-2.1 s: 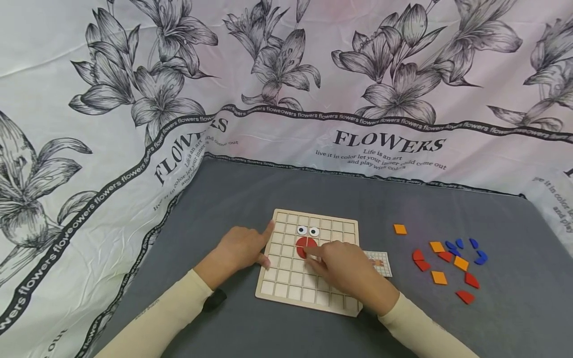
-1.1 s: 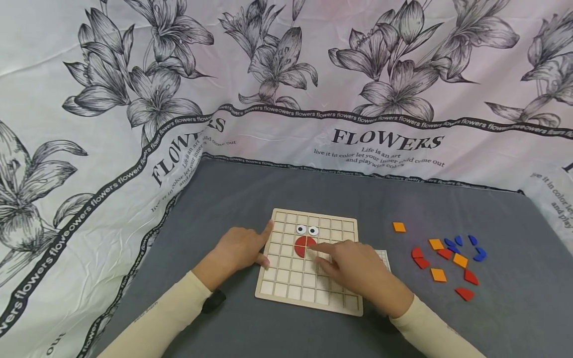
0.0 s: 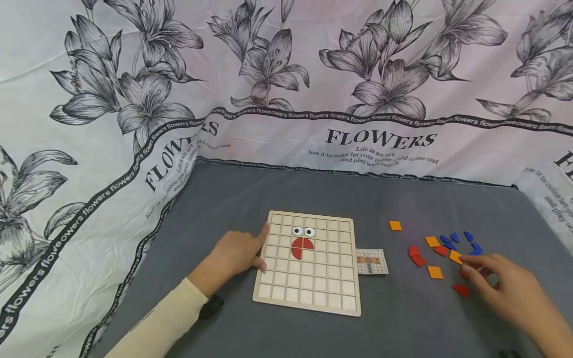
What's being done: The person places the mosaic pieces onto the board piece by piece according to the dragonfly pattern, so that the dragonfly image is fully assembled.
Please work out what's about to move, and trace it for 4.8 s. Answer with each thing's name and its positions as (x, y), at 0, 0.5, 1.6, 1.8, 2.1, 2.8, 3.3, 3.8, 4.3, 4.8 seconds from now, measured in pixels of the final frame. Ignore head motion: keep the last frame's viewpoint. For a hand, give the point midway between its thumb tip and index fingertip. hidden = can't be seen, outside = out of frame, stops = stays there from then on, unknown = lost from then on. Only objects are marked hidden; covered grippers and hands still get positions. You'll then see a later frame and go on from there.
red quarter-circle tile: (466, 272) (466, 272) (468, 276) (468, 277) (468, 281) (462, 276) (452, 263) (418, 261) (381, 254) (348, 251)
right hand: (460, 265) (468, 276) (470, 279) (469, 282) (470, 285) (469, 282) (459, 273) (425, 266) (388, 255) (355, 251)

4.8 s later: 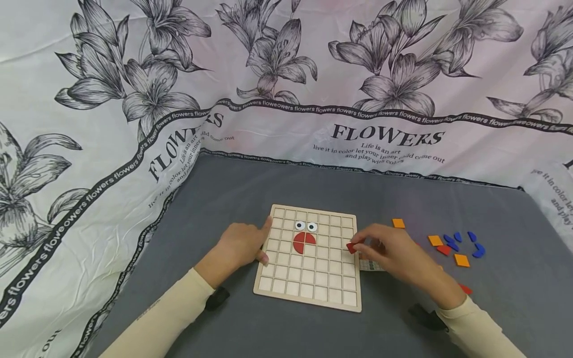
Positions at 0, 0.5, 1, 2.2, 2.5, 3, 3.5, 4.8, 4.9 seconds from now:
red quarter-circle tile: (352, 248) (324, 249) (312, 249) stops
right hand: (359, 248) (330, 248) (317, 246) (314, 248) (313, 252) (314, 254) (322, 250) (400, 220) (401, 221)

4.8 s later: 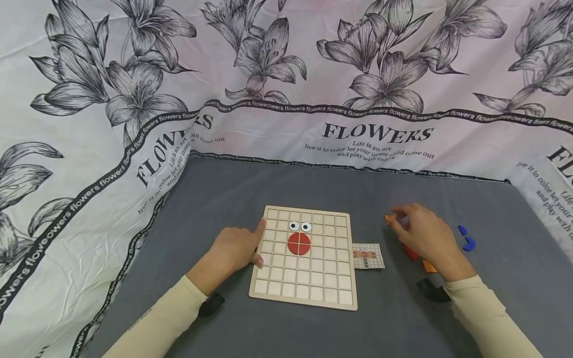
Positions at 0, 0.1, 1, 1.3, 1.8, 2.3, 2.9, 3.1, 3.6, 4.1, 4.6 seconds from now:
orange square tile: (390, 219) (390, 219) (386, 218) (385, 219) (386, 220) (384, 220) (369, 221) (359, 220) (327, 223) (297, 230) (286, 231)
right hand: (392, 217) (393, 218) (388, 223) (387, 222) (388, 223) (387, 224) (371, 226) (363, 224) (332, 225) (303, 231) (293, 233)

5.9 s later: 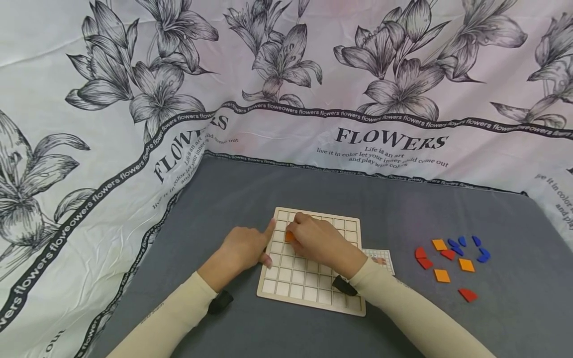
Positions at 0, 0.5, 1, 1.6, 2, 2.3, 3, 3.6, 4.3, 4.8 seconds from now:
red quarter-circle tile: (421, 254) (421, 254) (421, 254) (421, 254) (421, 254) (421, 254) (421, 254) (421, 254) (419, 245) (370, 237)
right hand: (296, 238) (296, 237) (301, 242) (334, 227) (356, 235) (377, 239) (427, 246) (424, 254) (419, 248) (372, 240)

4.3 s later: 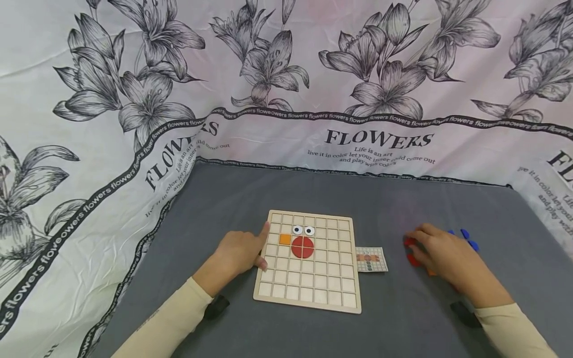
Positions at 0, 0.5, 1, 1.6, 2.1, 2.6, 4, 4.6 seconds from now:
red quarter-circle tile: (409, 241) (361, 235) (310, 229) (284, 232) (275, 237) stops
right hand: (409, 244) (363, 238) (316, 233) (290, 234) (281, 237) (279, 240) (289, 235) (373, 232)

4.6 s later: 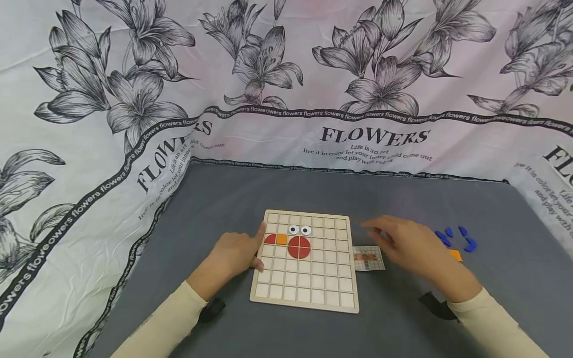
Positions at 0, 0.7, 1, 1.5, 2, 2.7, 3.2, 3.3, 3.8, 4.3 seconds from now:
orange square tile: (430, 267) (430, 267) (430, 267) (429, 266) (427, 263) (427, 257) (404, 248) (395, 248) (339, 250) (301, 253)
right hand: (369, 231) (446, 250) (443, 261) (434, 270) (431, 265) (430, 261) (403, 254) (395, 252) (344, 257) (310, 261)

